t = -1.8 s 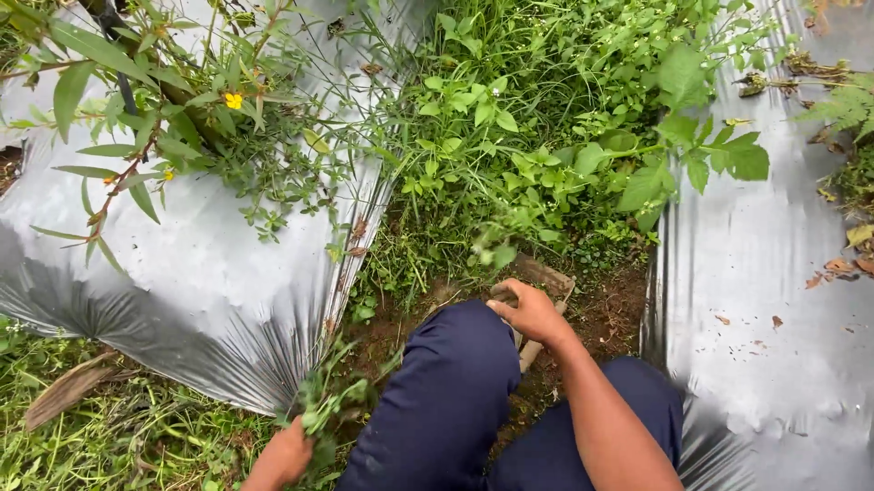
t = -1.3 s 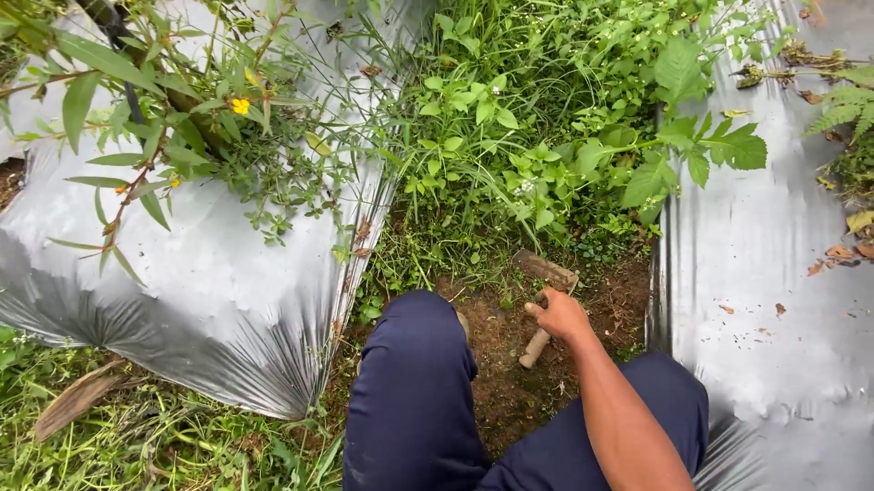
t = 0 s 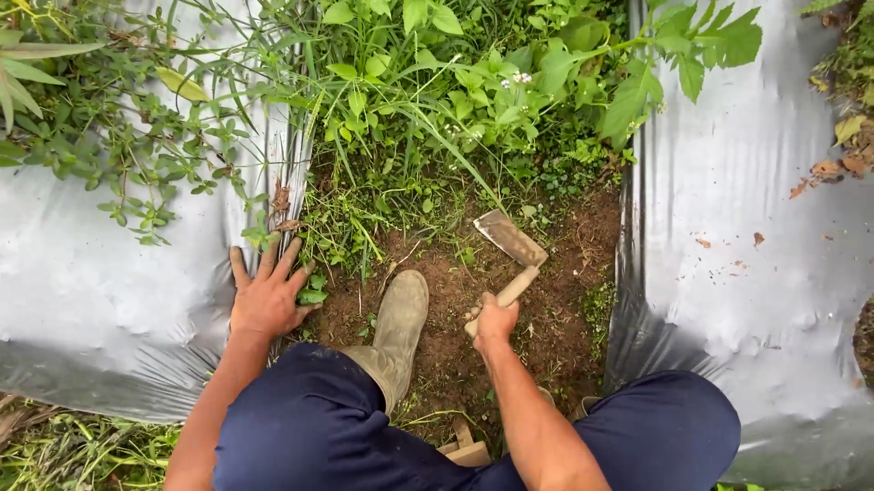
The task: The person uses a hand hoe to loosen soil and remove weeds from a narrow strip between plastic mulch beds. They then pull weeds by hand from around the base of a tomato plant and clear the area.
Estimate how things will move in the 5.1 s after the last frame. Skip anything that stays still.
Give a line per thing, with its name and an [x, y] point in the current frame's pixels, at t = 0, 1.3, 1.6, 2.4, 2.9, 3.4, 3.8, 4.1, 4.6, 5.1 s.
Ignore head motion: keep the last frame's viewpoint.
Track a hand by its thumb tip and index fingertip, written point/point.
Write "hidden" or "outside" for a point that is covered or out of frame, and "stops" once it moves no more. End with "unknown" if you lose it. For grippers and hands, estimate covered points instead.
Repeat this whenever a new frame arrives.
hand hoe with wooden handle: [527, 273] [484, 269] [481, 250] [515, 277] [458, 244] [451, 240] [447, 250] [442, 228] [491, 209] [488, 206]
left hand: [313, 303]/[312, 261] [312, 297]/[306, 261] [339, 277]/[327, 253] [420, 253]/[420, 253] [390, 266]/[389, 266] [387, 285]/[383, 281] [386, 281]/[385, 267] [390, 274]/[392, 262] [388, 269]/[386, 263] [387, 267]/[385, 262]
right hand: [482, 293]/[493, 295] [447, 286]/[457, 290] [445, 274]/[454, 279] [467, 294]/[478, 296] [428, 276]/[440, 277] [427, 277]/[436, 271] [431, 293]/[440, 290] [418, 264]/[428, 263] [453, 232]/[467, 233] [455, 233]/[466, 234]

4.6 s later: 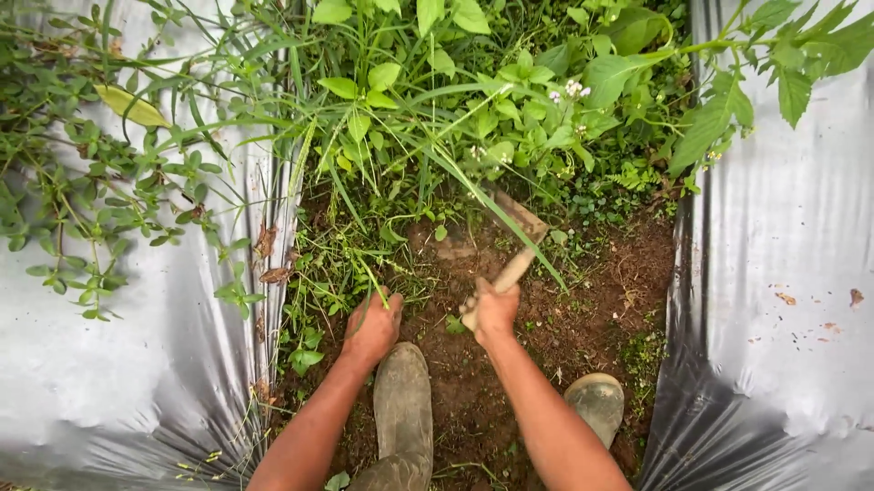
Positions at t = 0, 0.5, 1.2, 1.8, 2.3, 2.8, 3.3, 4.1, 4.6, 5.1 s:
hand hoe with wooden handle: [526, 254] [524, 250] [498, 258] [505, 228] [487, 191] [510, 201] [477, 299] [492, 259] [461, 308] [476, 315]
small clump of weeds: hidden hidden hidden hidden hidden hidden [432, 282] [409, 329] [391, 357] [409, 347]
left hand: [398, 309]/[396, 302] [398, 309]/[395, 304] [395, 307]/[392, 302] [394, 311]/[391, 304] [393, 312]/[392, 305] [391, 313]/[393, 301] [406, 308]/[440, 284] [395, 355]/[403, 336] [389, 386]/[384, 355] [376, 366]/[378, 301]
right hand: [478, 276]/[493, 274] [480, 277]/[492, 277] [465, 303]/[475, 297] [457, 259]/[467, 253] [450, 231]/[461, 225] [464, 240]/[473, 231] [462, 354]/[469, 342] [458, 308]/[467, 298] [443, 361]/[454, 345] [467, 370]/[472, 353]

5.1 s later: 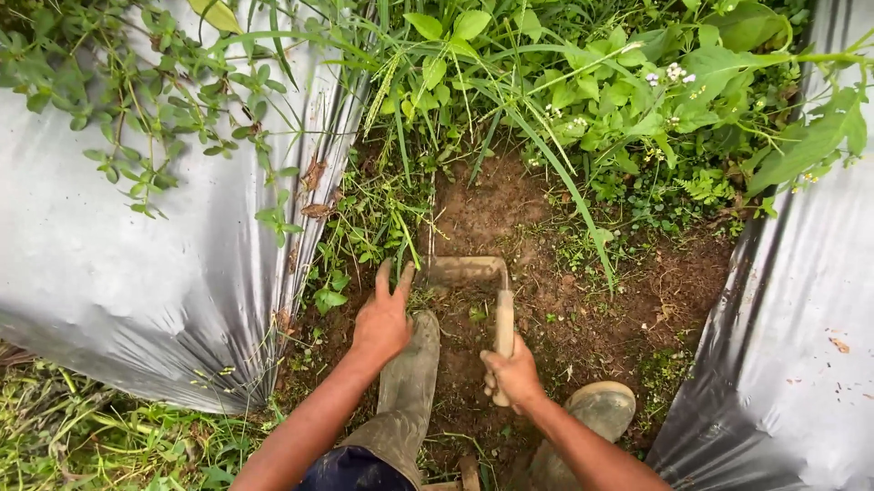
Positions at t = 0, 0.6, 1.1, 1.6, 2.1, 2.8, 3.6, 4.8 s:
hand hoe with wooden handle: [504, 297] [583, 258] [620, 259] [637, 274] [627, 303] [552, 325] [610, 349] [629, 340]
small clump of weeds: [431, 314] [454, 307] [455, 316] [449, 309] [456, 314] [458, 312] [455, 303] [487, 296]
left hand: [396, 325]/[410, 262] [469, 332]/[493, 327] [464, 349]/[486, 331] [464, 340]/[483, 330] [475, 342]/[486, 331] [475, 345]/[487, 329] [478, 337]/[494, 329] [485, 274]/[482, 235]
right hand: [484, 349]/[491, 334] [557, 300]/[568, 295] [589, 302]/[607, 293] [588, 318]/[603, 312] [570, 335]/[582, 339] [515, 366]/[526, 366] [543, 349]/[556, 356] [569, 366]/[584, 369]

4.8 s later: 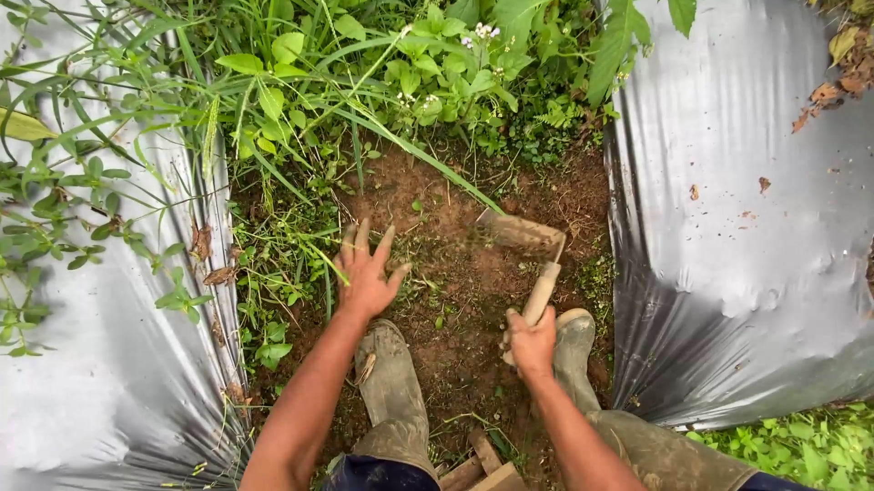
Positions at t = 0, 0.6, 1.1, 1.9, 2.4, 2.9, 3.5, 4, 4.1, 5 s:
hand hoe with wooden handle: [549, 270] [566, 270] [563, 268] [422, 263] [413, 256] [374, 262] [388, 250] [369, 290] [369, 275] [351, 303]
small clump of weeds: [417, 286] [429, 306] [373, 298] hidden hidden hidden hidden hidden hidden hidden
left hand: [406, 268]/[389, 234] [439, 366]/[462, 330] [380, 329]/[380, 299] [299, 347]/[295, 282] [289, 283]/[294, 273] [305, 282]/[310, 246] [292, 275]/[290, 271] [279, 269]/[280, 267] [277, 275]/[282, 269] [283, 286]/[288, 283]
right hand: [512, 315]/[525, 311] [532, 315]/[547, 315] [525, 312]/[540, 311] [393, 304]/[400, 300] [374, 298]/[381, 293] [346, 316]/[351, 309] [353, 298]/[361, 293] [329, 336]/[332, 331] [328, 321]/[332, 316] [315, 353]/[323, 346]

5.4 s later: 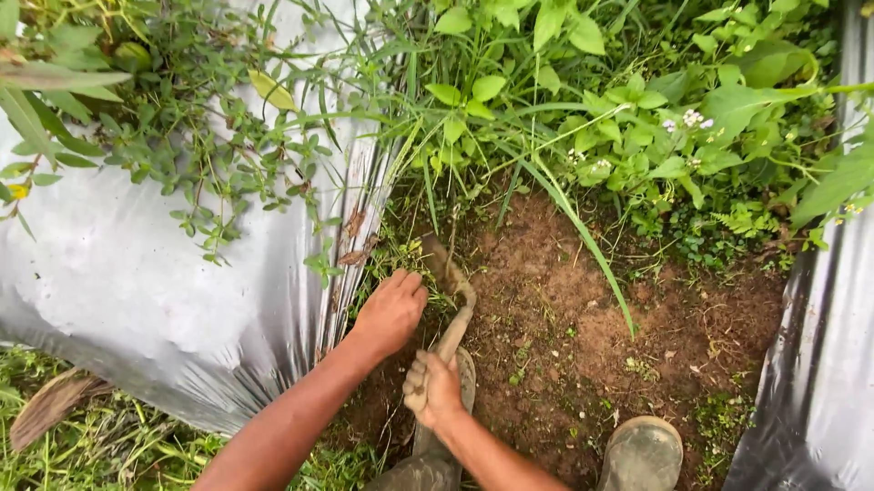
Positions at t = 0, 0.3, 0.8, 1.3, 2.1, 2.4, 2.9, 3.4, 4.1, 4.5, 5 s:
hand hoe with wooden handle: [464, 312] [463, 314] [466, 284] [487, 257] [502, 258] [494, 251] [489, 261] [464, 275] [515, 266] [483, 279] [464, 283]
tuft of thin grassy weeds: [403, 262] [393, 285] [398, 294] [392, 289] [392, 294] [387, 295] [384, 304] [396, 311] [429, 333] [442, 354] [400, 389]
left hand: [414, 307]/[416, 307] [408, 330]/[416, 323] [381, 312]/[385, 279] [402, 323]/[406, 313] [384, 328]/[383, 303] [378, 338]/[378, 317] [387, 336]/[380, 321] [395, 342]/[392, 335] [419, 348]/[424, 304] [429, 368]/[430, 354] [393, 407]/[387, 391]
right hand: [417, 357]/[422, 356] [421, 357]/[430, 357] [439, 332]/[452, 324] [453, 307]/[466, 302] [450, 304]/[461, 297] [457, 309]/[467, 304] [457, 311]/[467, 306] [457, 327]/[464, 316] [474, 312]/[482, 305] [454, 330]/[461, 322] [420, 334]/[423, 333]

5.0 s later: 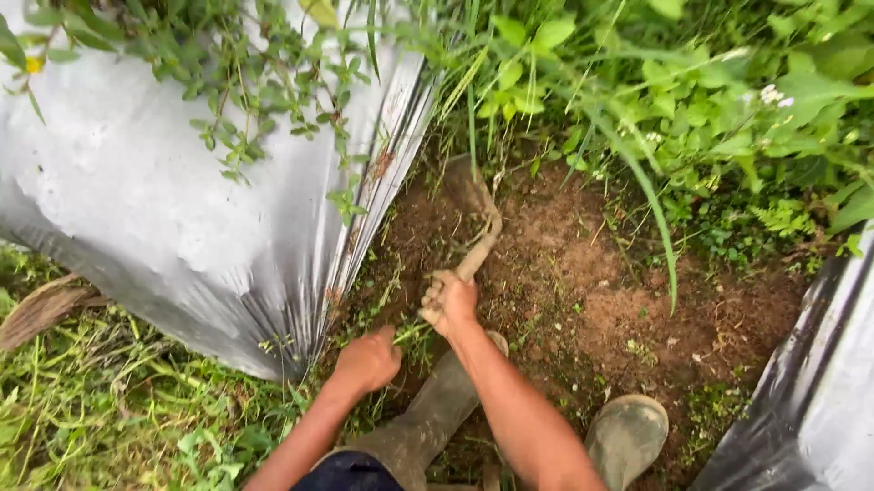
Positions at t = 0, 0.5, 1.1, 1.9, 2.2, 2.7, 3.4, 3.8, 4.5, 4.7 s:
hand hoe with wooden handle: [486, 240] [448, 299] [487, 285] [528, 280] [530, 274] [536, 278] [534, 280] [532, 280] [562, 303] [557, 293]
tuft of thin grassy weeds: [408, 336] [389, 373] [382, 395] [382, 395] [382, 395] [382, 395] [382, 395] [382, 395] [382, 395] hidden
left hand: [399, 353]/[393, 337] [377, 385]/[385, 362] [376, 326]/[374, 305] [371, 256]/[375, 253] [394, 230]/[401, 226] [397, 243]/[385, 240] [372, 278]/[366, 257] [364, 271]/[365, 267] [464, 329]/[469, 274] [409, 382]/[416, 355]
right hand: [434, 285]/[438, 285] [409, 340]/[417, 337] [437, 332]/[448, 330] [471, 319]/[489, 319] [478, 317]/[493, 314] [487, 315]/[499, 314] [486, 317]/[501, 317] [486, 317]/[502, 316] [508, 322]/[520, 326] [503, 319]/[517, 322]

